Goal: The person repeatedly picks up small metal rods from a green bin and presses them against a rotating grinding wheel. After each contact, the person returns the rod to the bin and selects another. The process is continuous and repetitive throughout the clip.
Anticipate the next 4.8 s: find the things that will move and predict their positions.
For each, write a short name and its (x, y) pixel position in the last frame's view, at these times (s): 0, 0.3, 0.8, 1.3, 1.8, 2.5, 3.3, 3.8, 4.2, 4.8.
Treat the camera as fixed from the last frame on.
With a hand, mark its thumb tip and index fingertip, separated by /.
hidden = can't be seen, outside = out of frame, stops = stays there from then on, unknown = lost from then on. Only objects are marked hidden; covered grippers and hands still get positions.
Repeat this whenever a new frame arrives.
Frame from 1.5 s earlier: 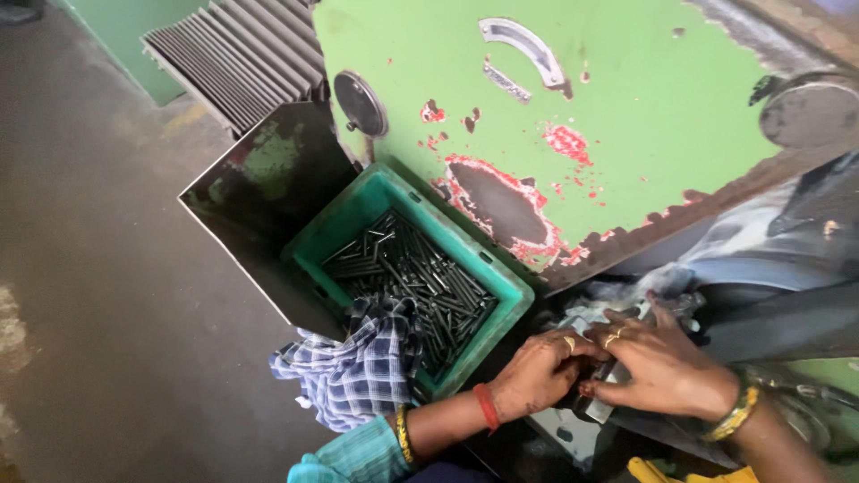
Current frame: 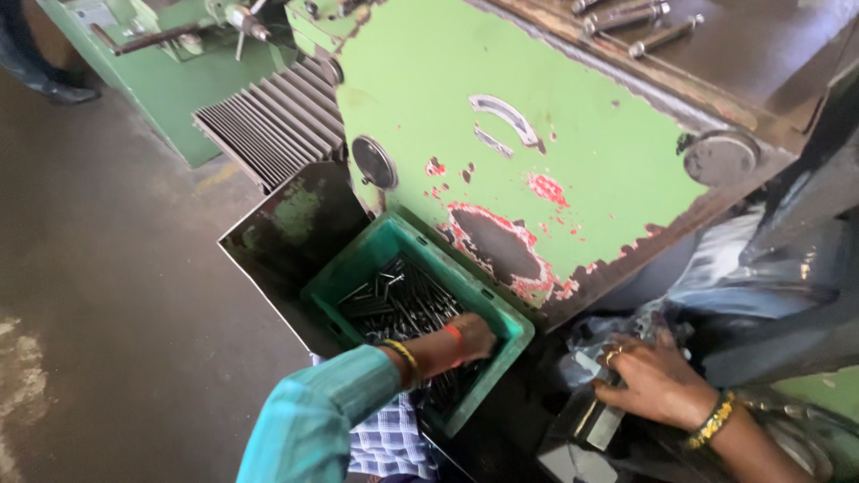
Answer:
bunch of small steel rods: hidden (478, 331) (516, 351) (499, 379) (440, 340) (532, 387) (564, 390) (505, 369) (465, 356) (471, 350)
left hand: (476, 356)/(474, 346) (474, 327)/(475, 322) (506, 353)/(511, 340) (497, 401)/(497, 318) (443, 327)/(453, 328) (543, 385)/(555, 385) (593, 419)/(587, 411) (515, 342)/(521, 348) (478, 358)/(478, 347) (475, 351)/(481, 346)
right hand: (597, 392)/(602, 359) (603, 397)/(605, 368) (523, 392)/(527, 314) (516, 394)/(527, 390) (595, 412)/(590, 375) (612, 390)/(608, 378) (620, 371)/(604, 363) (592, 435)/(598, 376) (605, 407)/(609, 370) (608, 394)/(608, 371)

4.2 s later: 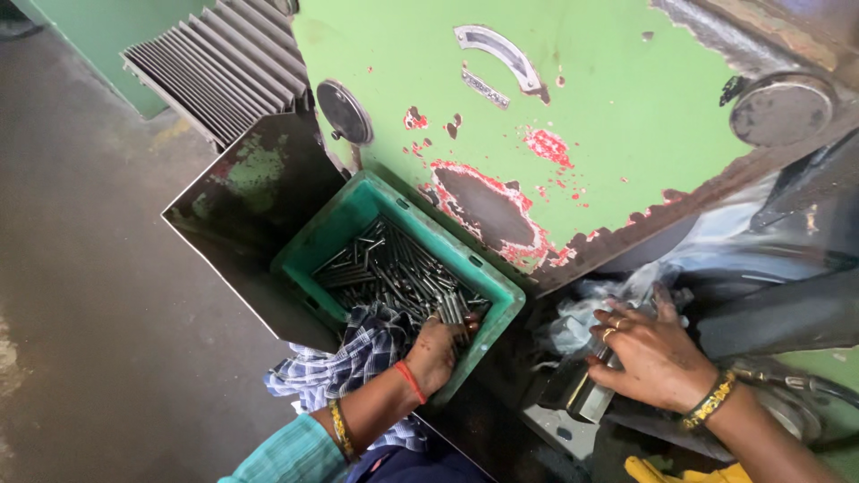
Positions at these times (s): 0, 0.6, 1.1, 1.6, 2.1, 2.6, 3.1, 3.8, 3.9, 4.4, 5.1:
bunch of small steel rods: (452, 318) (459, 312) (460, 316) (547, 345) (560, 325) (516, 323) (511, 337) (539, 367) (542, 369) (547, 352) (537, 340)
left hand: (465, 320)/(466, 308) (462, 313)/(469, 308) (474, 328)/(479, 317) (562, 372)/(566, 360) (586, 353)/(575, 340) (522, 321)/(534, 309) (514, 335)/(523, 332) (552, 371)/(556, 372) (558, 373)/(559, 375) (577, 380)/(570, 370) (540, 325)/(556, 323)
right hand: (594, 367)/(598, 330) (597, 355)/(598, 332) (601, 341)/(592, 331) (608, 330)/(596, 322) (579, 405)/(588, 302) (586, 373)/(596, 326) (589, 365)/(597, 325) (596, 346)/(596, 328) (598, 343)/(595, 325) (608, 328)/(595, 316) (577, 384)/(588, 331)

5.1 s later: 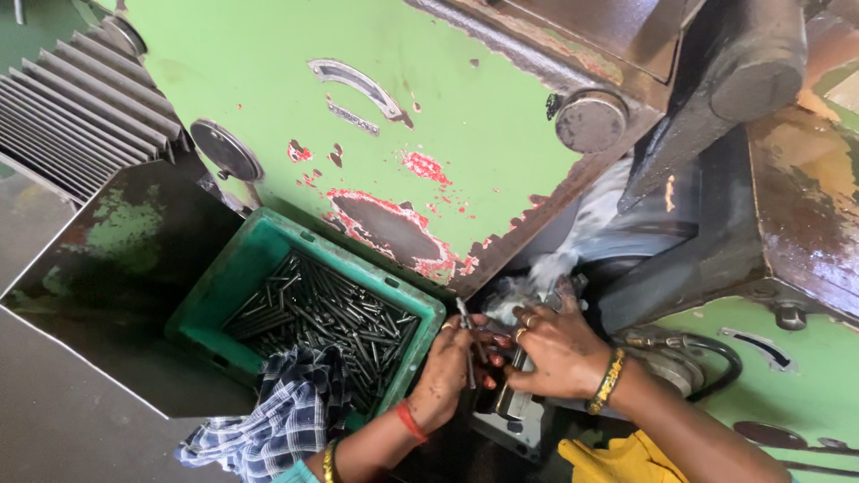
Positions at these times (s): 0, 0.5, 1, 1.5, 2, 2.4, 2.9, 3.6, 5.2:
bunch of small steel rods: (468, 343) (468, 348) (480, 362) (479, 357) (475, 353) (472, 353) hidden hidden hidden
small steel rod: hidden hidden hidden hidden hidden hidden (379, 321) (499, 346) hidden
left hand: (468, 328)/(483, 322) (471, 346)/(484, 345) (496, 367)/(492, 354) (507, 373)/(504, 363) (491, 348)/(505, 345) (479, 328)/(496, 329) (383, 326)/(363, 291) (489, 359)/(489, 342) (385, 287)/(383, 286)
right hand: (509, 378)/(513, 325) (518, 357)/(520, 314) (518, 343)/(518, 314) (522, 331)/(520, 317) (520, 320)/(511, 303) (498, 372)/(502, 309) (515, 357)/(518, 315) (516, 311)/(514, 293) (483, 308)/(488, 294)

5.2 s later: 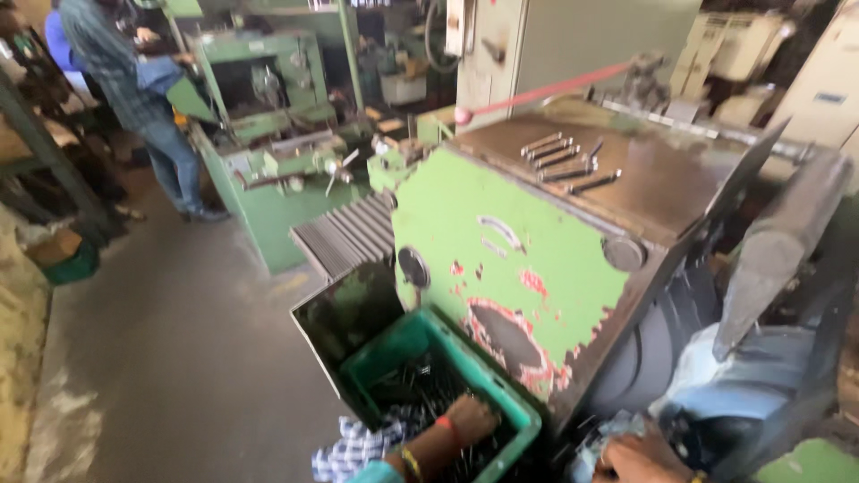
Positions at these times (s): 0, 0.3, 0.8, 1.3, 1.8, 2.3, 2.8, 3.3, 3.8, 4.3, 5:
small steel rod: hidden hidden hidden hidden hidden hidden hidden hidden (489, 415) outside (571, 474)
left hand: (498, 422)/(497, 422) (496, 402)/(496, 400) (489, 391)/(489, 385) unknown
right hand: (598, 479)/(607, 468) (571, 431)/(579, 424) (514, 386)/(517, 381) (615, 470)/(612, 466) (629, 479)/(620, 476) outside outside outside outside outside outside/(620, 478)

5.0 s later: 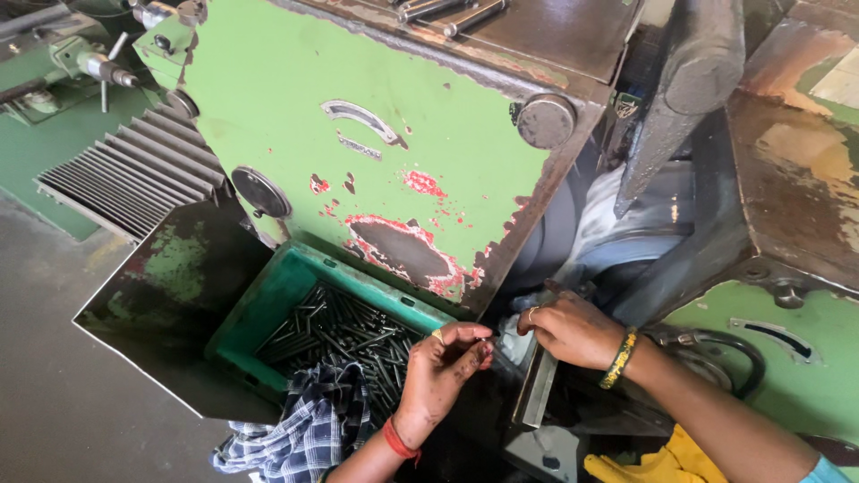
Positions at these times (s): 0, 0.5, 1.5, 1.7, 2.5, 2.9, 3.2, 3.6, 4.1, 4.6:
small steel rod: (486, 349) (525, 363) hidden hidden hidden hidden hidden hidden hidden hidden
small steel rod: hidden hidden hidden (389, 317) (501, 371) (531, 390) (529, 389) hidden hidden hidden
left hand: (485, 349)/(488, 334) (528, 349)/(519, 335) (393, 338)/(390, 336) (389, 337)/(391, 330) (499, 387)/(494, 370) (518, 416)/(519, 367) (514, 402)/(529, 353) (422, 350)/(426, 342) (410, 351)/(408, 348) (400, 304)/(403, 299)
right hand: (540, 332)/(522, 331) (543, 317)/(524, 308) (537, 369)/(540, 337) (535, 362)/(542, 336) (540, 340)/(542, 335) (548, 332)/(539, 329) (538, 375)/(526, 335) (541, 375)/(537, 333) (538, 363)/(544, 331) (539, 350)/(540, 338)

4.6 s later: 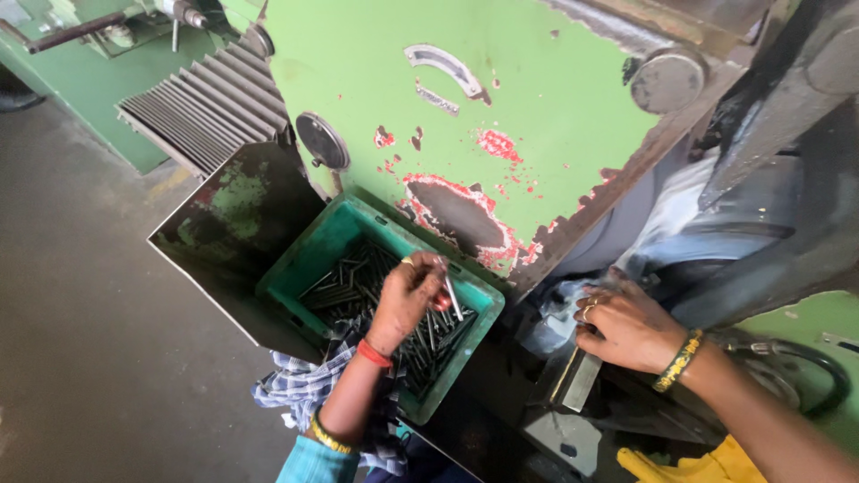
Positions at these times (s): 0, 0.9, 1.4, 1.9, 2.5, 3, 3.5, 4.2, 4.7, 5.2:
small steel rod: (452, 297) (562, 366) hidden hidden hidden hidden hidden hidden hidden hidden
small steel rod: hidden hidden hidden hidden (445, 337) (526, 334) (567, 365) hidden hidden hidden
left hand: (443, 273)/(446, 269) (554, 352)/(554, 325) (462, 316)/(472, 304) (432, 351)/(435, 346) (440, 345)/(441, 342) (515, 349)/(526, 322) (560, 390)/(559, 345) (484, 333)/(493, 311) (431, 292)/(429, 296) (419, 281)/(424, 276)
right hand: (579, 340)/(581, 328) (584, 320)/(576, 310) (576, 363)/(581, 326) (581, 352)/(584, 322) (584, 343)/(586, 319) (584, 335)/(587, 325) (591, 317)/(582, 308) (568, 365)/(569, 329) (553, 351)/(573, 333) (549, 332)/(566, 325)

